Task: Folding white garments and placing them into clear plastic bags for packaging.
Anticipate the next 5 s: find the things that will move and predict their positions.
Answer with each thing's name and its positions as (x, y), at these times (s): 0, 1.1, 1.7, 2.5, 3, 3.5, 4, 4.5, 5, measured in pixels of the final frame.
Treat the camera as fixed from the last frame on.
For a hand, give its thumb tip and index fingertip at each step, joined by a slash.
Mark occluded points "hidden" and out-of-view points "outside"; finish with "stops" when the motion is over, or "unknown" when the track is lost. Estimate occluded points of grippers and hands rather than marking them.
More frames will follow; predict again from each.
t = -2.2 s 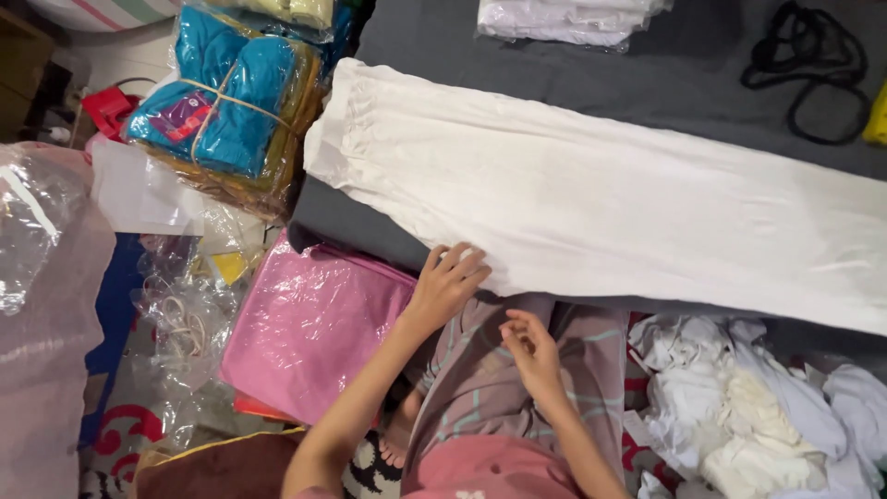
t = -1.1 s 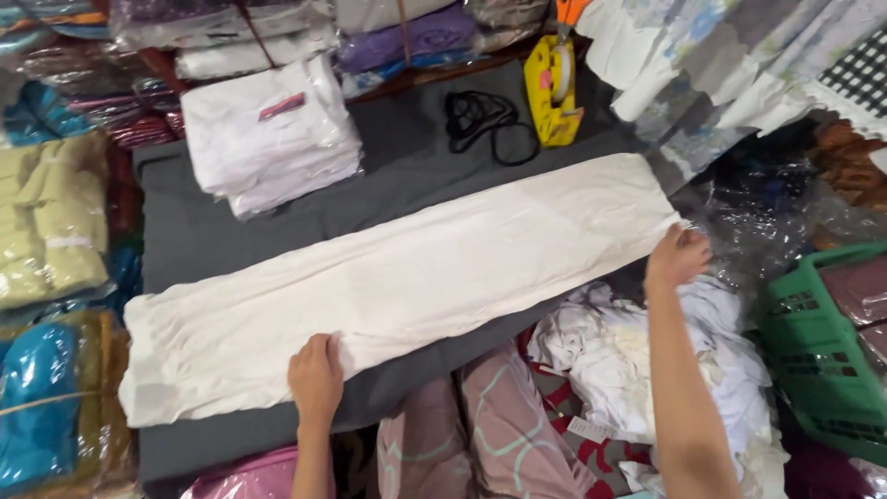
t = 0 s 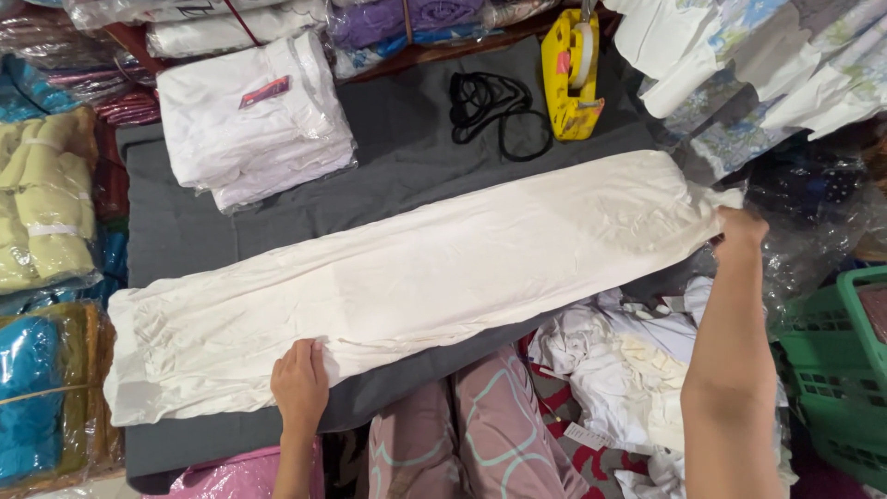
cream-white garment with purple tag: (423, 281) (376, 290) (361, 293) (362, 293) (318, 310) (280, 314) (293, 315) (299, 319) (269, 329)
left hand: (316, 346)/(314, 347) (315, 339)/(316, 345) (319, 341)/(318, 345) (310, 348)/(304, 346) (321, 348)/(313, 348) (287, 303)/(309, 300) (288, 288)/(296, 266) (299, 291)/(291, 264) (122, 377)/(82, 400)
right hand: (715, 208)/(724, 209) (508, 259)/(492, 227) (467, 300)/(447, 257) (583, 255)/(629, 249) (458, 249)/(456, 228) (293, 355)/(289, 335) (286, 369)/(290, 361) (303, 386)/(304, 380) (396, 326)/(389, 317)

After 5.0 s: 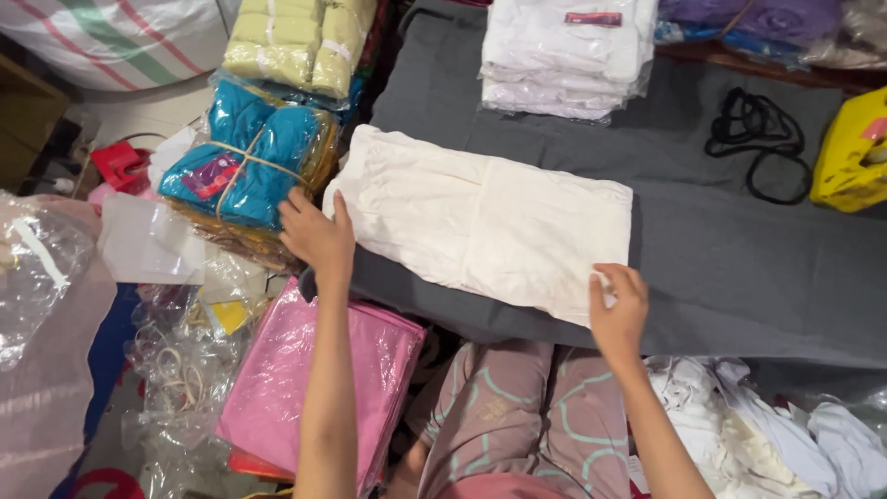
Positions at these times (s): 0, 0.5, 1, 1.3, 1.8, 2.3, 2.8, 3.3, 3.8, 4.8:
cream-white garment with purple tag: (480, 222) (482, 220) (556, 229) (554, 234) (548, 234) (545, 237) (542, 231) (536, 211) (505, 193) (504, 208)
left hand: (342, 195)/(312, 195) (358, 192)/(338, 175) (607, 310)/(648, 270) (596, 320)/(623, 284) (577, 300)/(605, 278) (581, 289)/(604, 277) (570, 270)/(585, 234) (502, 213)/(512, 204) (447, 119)/(438, 103) (531, 296)/(529, 261)
right hand: (590, 281)/(589, 270) (590, 280)/(592, 270) (646, 265)/(632, 256) (598, 246)/(626, 233) (635, 207)/(623, 240) (630, 200)/(638, 215) (644, 221)/(633, 194) (624, 222)/(634, 205) (597, 146)/(608, 109) (542, 314)/(541, 276)

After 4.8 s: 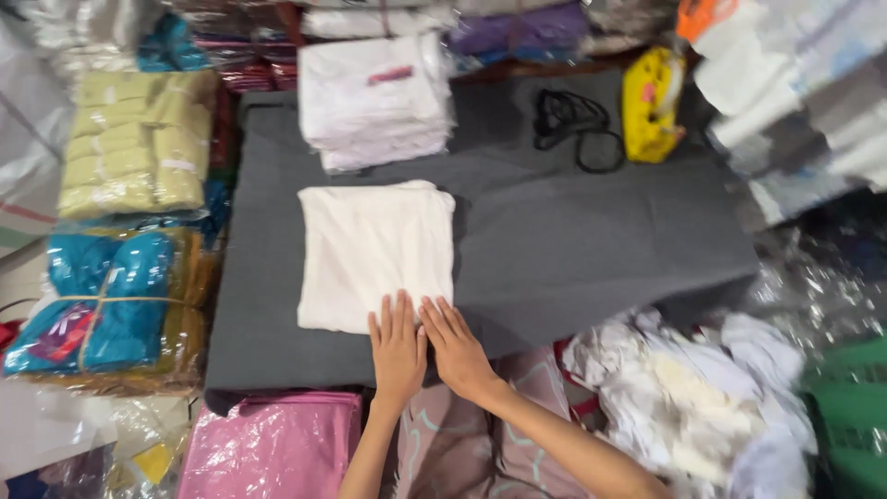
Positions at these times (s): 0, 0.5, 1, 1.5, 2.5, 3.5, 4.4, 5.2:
clear plastic bag: hidden hidden hidden (831, 269) (844, 240) (553, 206) (544, 223) (538, 208)
left hand: (423, 326)/(410, 295) (533, 371)/(540, 342) (601, 293)/(593, 292) (618, 291)/(614, 269) (626, 279)/(620, 264) (498, 283)/(481, 265) (538, 287)/(529, 263) (521, 288)/(520, 265)
right hand: (437, 339)/(420, 306) (602, 401)/(607, 386) (735, 381)/(753, 378) (824, 299)/(876, 295) (804, 280)/(810, 283) (559, 298)/(572, 260) (590, 271)/(586, 261) (553, 278)/(556, 244)

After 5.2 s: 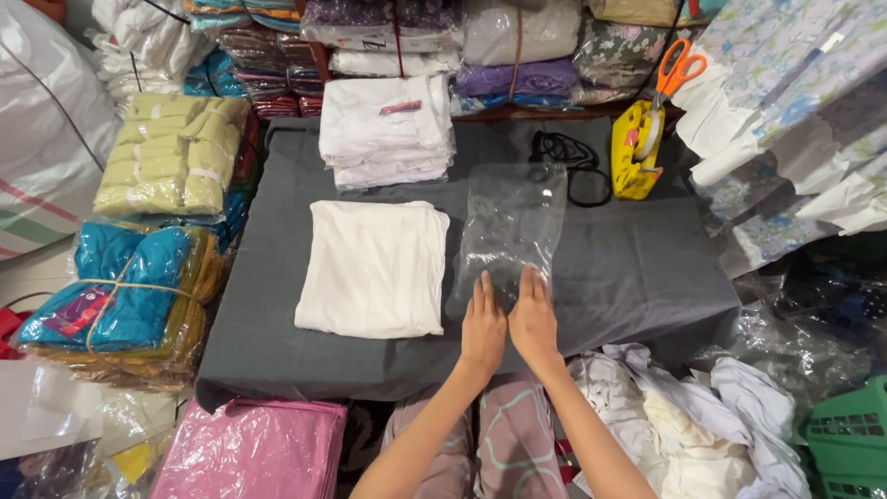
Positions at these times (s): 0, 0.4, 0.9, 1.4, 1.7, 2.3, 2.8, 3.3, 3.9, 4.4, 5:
cream-white garment with purple tag: (374, 268) (374, 268) (374, 268) (375, 264) (386, 262) (379, 265) (389, 254) (482, 288) (533, 325) (536, 321) (551, 331)
clear plastic bag: (510, 233) (530, 234) (519, 233) (495, 227) stops
left hand: (495, 312)/(495, 290) (502, 299)/(508, 272) (511, 293)/(521, 259) (343, 279)/(322, 270) (334, 246)/(313, 254) (336, 215)/(324, 222) (356, 231)/(344, 218) (455, 339)/(477, 324) (467, 303)/(473, 276) (472, 325)/(484, 303) (475, 343)/(521, 331)
right hand: (523, 303)/(528, 270) (530, 299)/(544, 256) (524, 313)/(535, 263) (452, 326)/(448, 311) (422, 253)/(440, 237) (399, 230)/(425, 228) (398, 229)/(391, 209) (456, 321)/(479, 306) (519, 336)/(550, 324) (508, 331)/(535, 327) (495, 345)/(546, 321)

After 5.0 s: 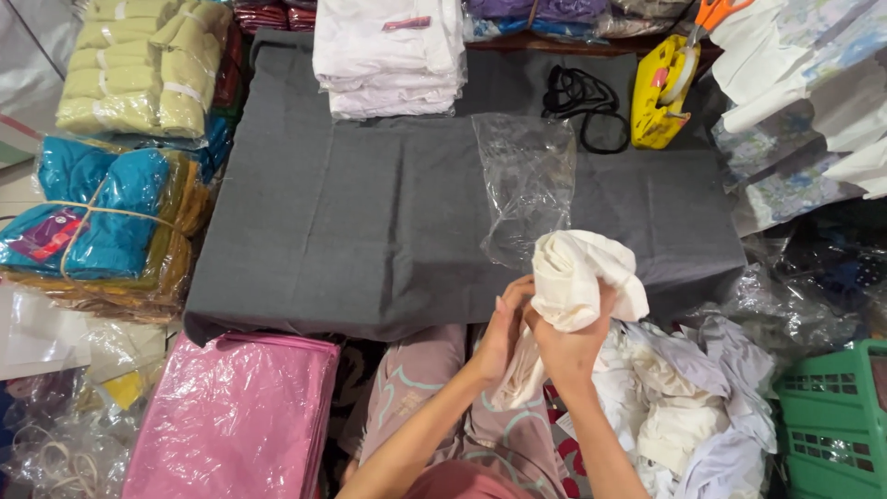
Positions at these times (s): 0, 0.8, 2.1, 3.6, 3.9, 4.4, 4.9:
cream-white garment with purple tag: (575, 291) (580, 294) (591, 278) (520, 268) (520, 268) (514, 257) (510, 266)
clear plastic bag: (525, 187) (525, 187) (505, 181) (512, 185) (510, 184) (509, 179) (508, 187)
left hand: (503, 302)/(550, 291) (509, 274)/(519, 260) (491, 274)/(520, 236) (496, 268)/(496, 269) (474, 259)/(486, 255) (502, 276)/(489, 269) (489, 261)/(488, 262)
right hand: (520, 303)/(577, 282) (532, 294)/(607, 268) (547, 286)/(538, 263) (532, 265)/(510, 253) (510, 269)/(506, 243) (492, 247)/(518, 233) (560, 302)/(558, 297)

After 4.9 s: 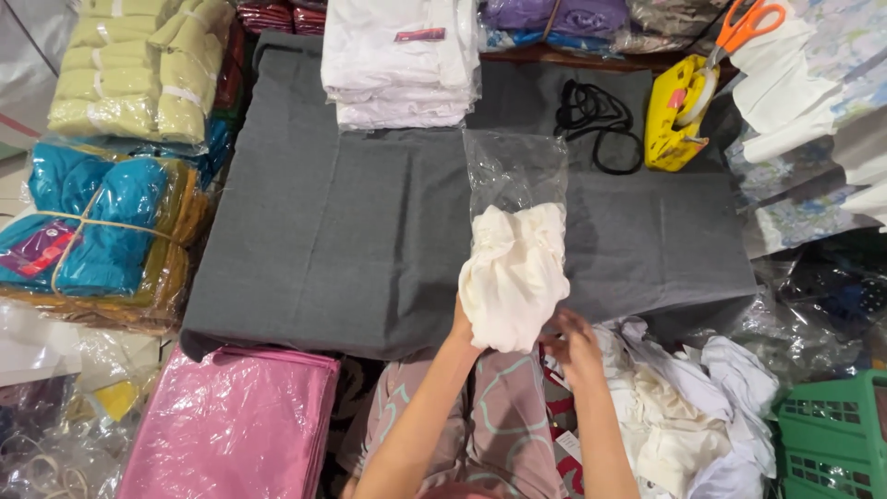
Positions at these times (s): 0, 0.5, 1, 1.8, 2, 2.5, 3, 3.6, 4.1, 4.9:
cream-white garment with purple tag: (514, 274) (517, 274) (533, 262) (575, 199) (564, 186) (548, 220) (536, 242) (543, 213) stops
clear plastic bag: (516, 194) (520, 191) (516, 181) (552, 232) (545, 225) (548, 215) (540, 213) (544, 199) stops
left hand: (493, 269)/(492, 269) (494, 255)/(497, 259) (500, 231)/(510, 241) (505, 182)/(509, 181) (508, 165)/(523, 167) (497, 239)/(500, 237) (548, 309)/(547, 275) (543, 259)/(571, 233) (527, 274)/(555, 262) (539, 273)/(550, 243)
right hand: (563, 311)/(561, 305) (553, 294)/(557, 284) (585, 251)/(593, 239) (625, 190)/(636, 180) (625, 175)/(628, 174) (597, 245)/(596, 256) (569, 282)/(578, 281) (584, 243)/(595, 235) (585, 267)/(588, 259) (581, 271)/(583, 276)

